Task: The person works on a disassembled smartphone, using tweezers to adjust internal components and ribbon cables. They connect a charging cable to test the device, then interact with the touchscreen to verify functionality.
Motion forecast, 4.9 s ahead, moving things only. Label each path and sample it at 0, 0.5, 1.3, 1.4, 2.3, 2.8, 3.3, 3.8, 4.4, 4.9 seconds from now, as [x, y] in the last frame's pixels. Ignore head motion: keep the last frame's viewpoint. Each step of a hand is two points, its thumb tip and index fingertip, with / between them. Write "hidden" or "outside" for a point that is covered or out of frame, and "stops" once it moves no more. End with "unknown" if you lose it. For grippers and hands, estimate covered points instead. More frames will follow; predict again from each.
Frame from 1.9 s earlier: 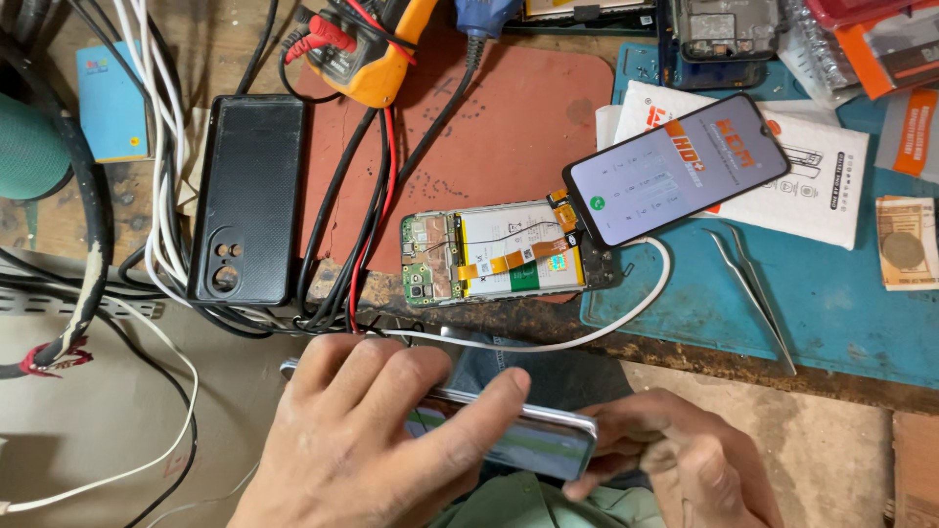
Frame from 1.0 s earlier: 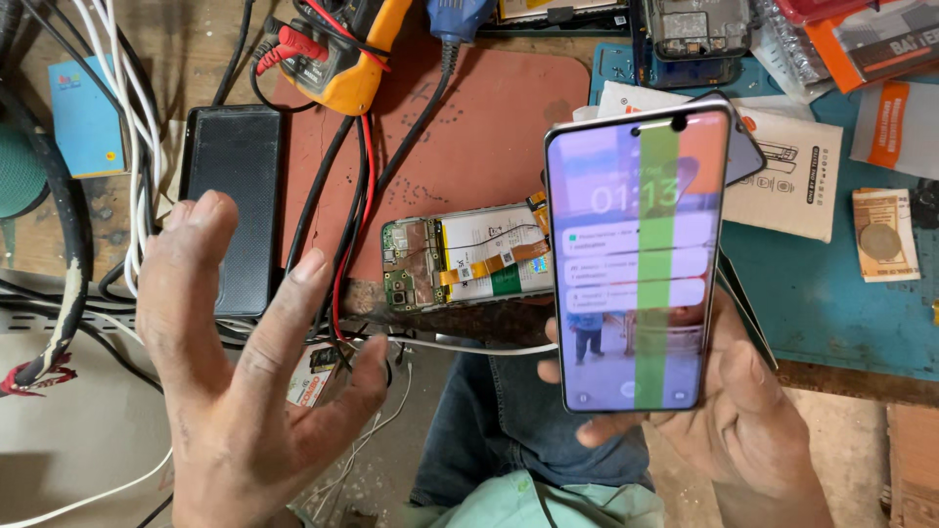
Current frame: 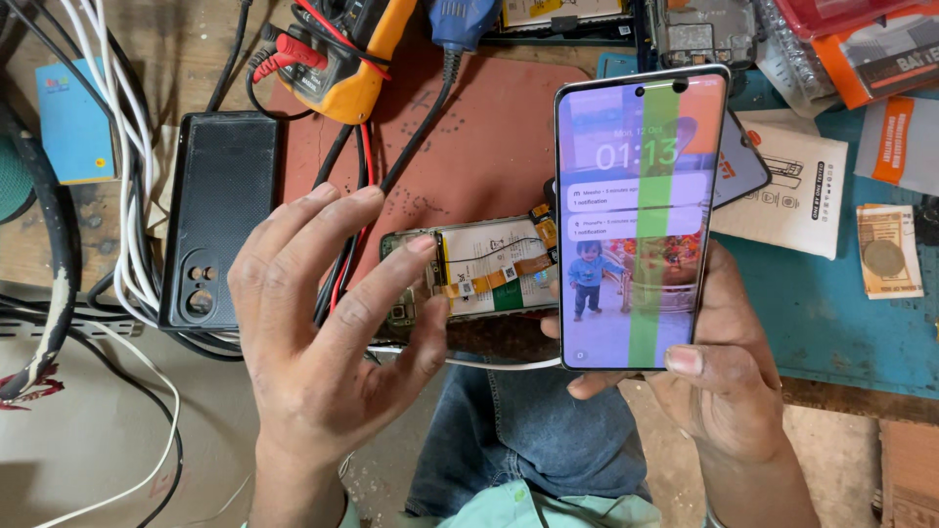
smartphone with green stripe on screen: [635, 223] [614, 235] [616, 239] [616, 240] [618, 241] [579, 257] [486, 277] [207, 183] [222, 179] [224, 189]
left hand: [431, 293]/[419, 238] [587, 332]/[538, 144] [561, 342]/[478, 218] [559, 330]/[492, 216] [527, 315]/[517, 233] [647, 384]/[448, 243] [547, 369]/[330, 217] [281, 226]/[64, 149] [276, 201]/[135, 136] [175, 170]/[187, 94]
right hand: [671, 347]/[650, 218] [649, 373]/[640, 231] [665, 365]/[640, 231] [665, 365]/[639, 228] [660, 370]/[640, 243] [677, 445]/[599, 260] [650, 489]/[531, 301] [743, 472]/[720, 297] [697, 393]/[715, 301] [688, 380]/[678, 312]

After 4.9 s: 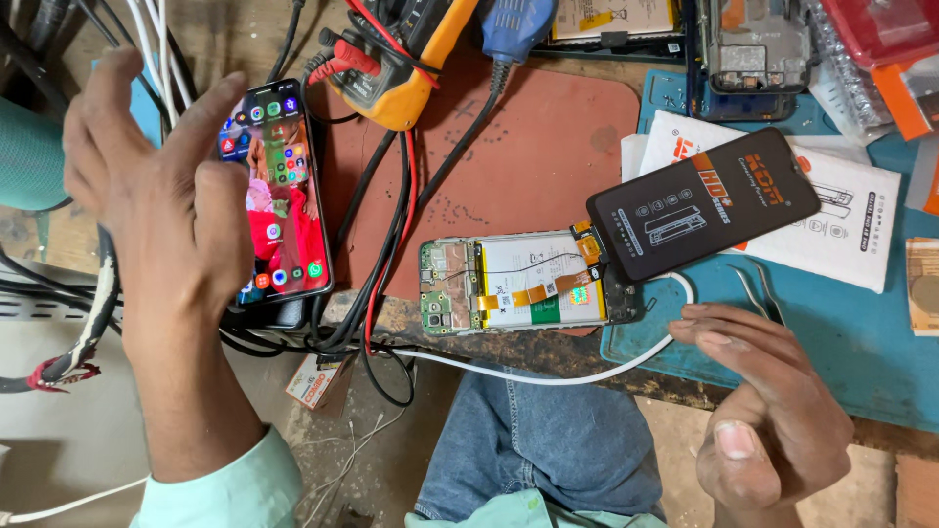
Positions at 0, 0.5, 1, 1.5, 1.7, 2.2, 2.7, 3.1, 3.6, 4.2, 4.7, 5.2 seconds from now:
left hand: [225, 171]/[240, 97] [190, 209]/[241, 148] [423, 354]/[411, 311] [498, 356]/[454, 290] [497, 353]/[447, 280] [500, 347]/[447, 260] [498, 333]/[447, 265] [499, 331]/[447, 262] [501, 330]/[454, 270] [516, 378]/[452, 278] [518, 389]/[451, 280] [494, 337]/[447, 276]
right hand: [732, 413]/[721, 340] [733, 403]/[716, 346] [727, 390]/[706, 336] [723, 383]/[700, 336] [723, 383]/[700, 337] [716, 378]/[691, 342] [721, 387]/[694, 344] [724, 390]/[696, 339] [721, 385]/[692, 344] [702, 381]/[689, 331] [669, 332]/[687, 312] [677, 294]/[701, 264]

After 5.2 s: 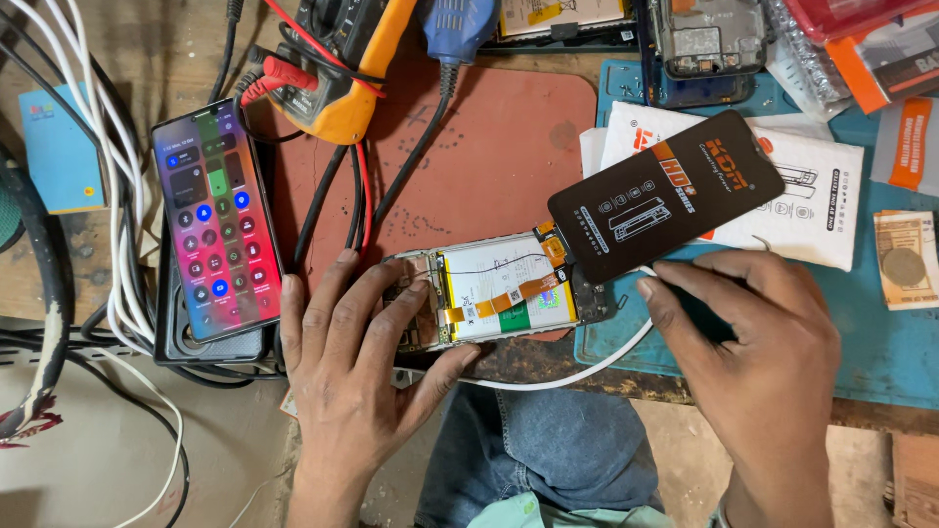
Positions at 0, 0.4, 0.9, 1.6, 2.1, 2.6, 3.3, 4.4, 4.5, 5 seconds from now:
white charging cable: [560, 383] [560, 377] [565, 378] [584, 386] [611, 387] [549, 400] [470, 416] hidden hidden hidden
left hand: [466, 346]/[412, 289] [467, 344]/[412, 289] [465, 346]/[411, 292] [461, 349]/[407, 295] [443, 376]/[389, 320] [357, 366]/[362, 352] [474, 345]/[421, 286] stops
right hand: [648, 289]/[668, 256] [658, 279]/[674, 259] [665, 287]/[677, 260] [662, 309]/[682, 290] [673, 352]/[694, 321] [633, 464]/[619, 445] [643, 423]/[623, 397] [605, 436]/[617, 406] [662, 406]/[671, 375] [650, 352]/[671, 343]

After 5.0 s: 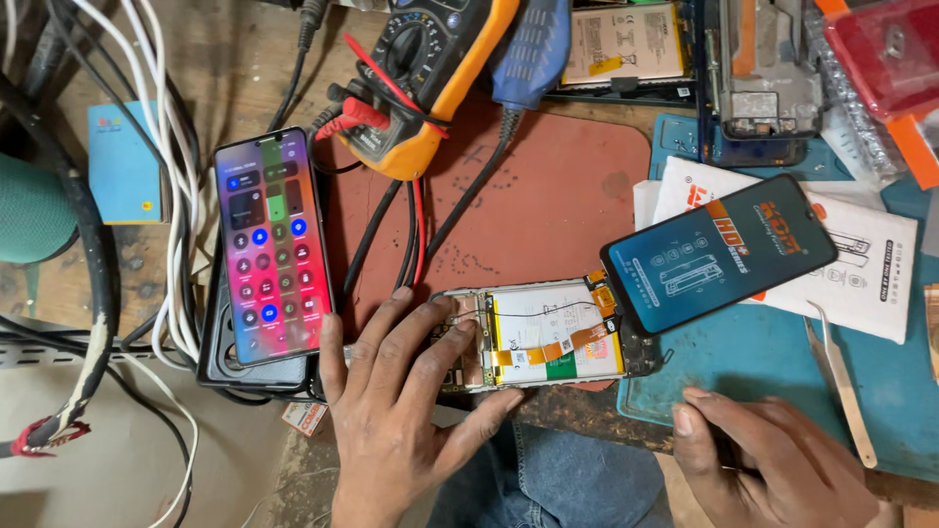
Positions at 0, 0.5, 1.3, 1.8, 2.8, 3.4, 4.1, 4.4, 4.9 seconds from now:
left hand: [515, 391]/[463, 328] [508, 392]/[455, 335] [508, 395]/[454, 337] [510, 394]/[455, 336] [504, 394]/[453, 337] stops
right hand: [684, 409]/[706, 401] [665, 411]/[695, 389] [651, 356]/[722, 301] [629, 360]/[626, 271] [655, 362]/[679, 269] [641, 359]/[662, 267] [638, 358]/[652, 269] [703, 365]/[676, 314] [712, 358]/[694, 297]

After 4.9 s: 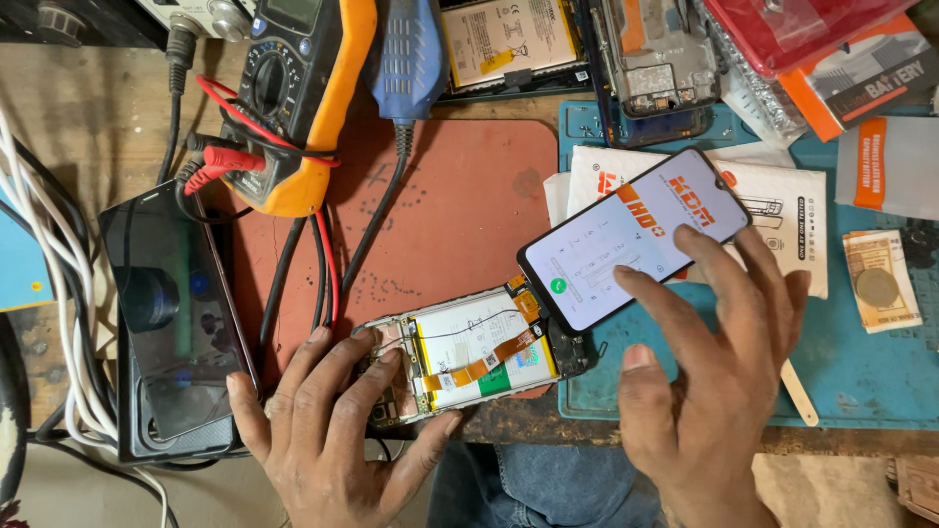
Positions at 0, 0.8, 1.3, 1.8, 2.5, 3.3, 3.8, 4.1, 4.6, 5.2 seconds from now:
smartphone with green stripe on screen: [175, 307] [175, 307] [175, 307] [175, 307] [184, 268] [176, 297] stops
left hand: [450, 408]/[387, 361] [450, 409]/[388, 362] [453, 410]/[389, 361] [301, 371]/[188, 346] [230, 256]/[82, 210] [275, 391]/[134, 340] [281, 388]/[133, 348] [287, 385]/[164, 347] [297, 381]/[103, 320] [295, 380]/[120, 327]
right hand: [631, 346]/[616, 282] [646, 351]/[639, 311] [641, 352]/[635, 320] [658, 342]/[648, 314] [642, 330]/[637, 312] [633, 333]/[631, 318] [641, 325]/[638, 311] [638, 319]/[639, 309] [645, 320]/[642, 307] [646, 320]/[644, 307]

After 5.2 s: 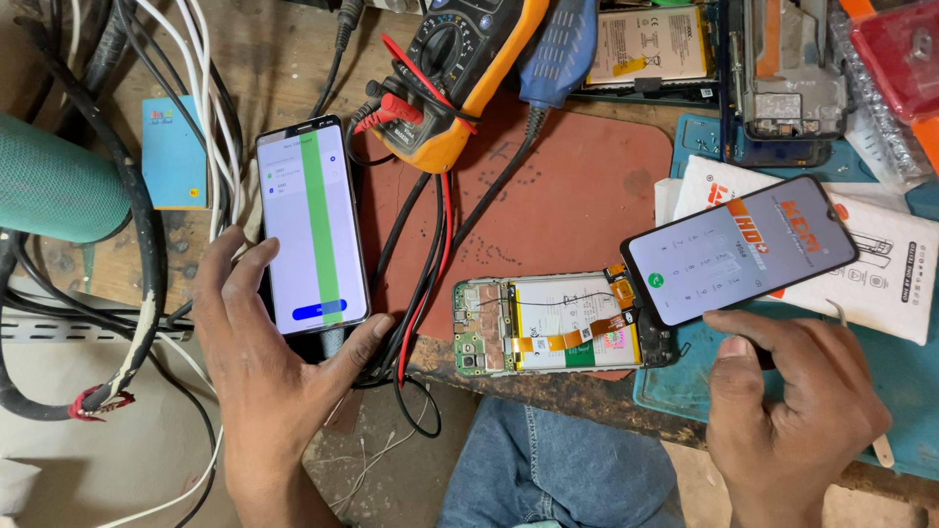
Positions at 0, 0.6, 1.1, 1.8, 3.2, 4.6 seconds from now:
left hand: [386, 325]/[263, 243] [381, 318]/[266, 234] [390, 345]/[274, 262] [394, 376]/[291, 304] [387, 358]/[274, 295] [385, 349]/[277, 295]

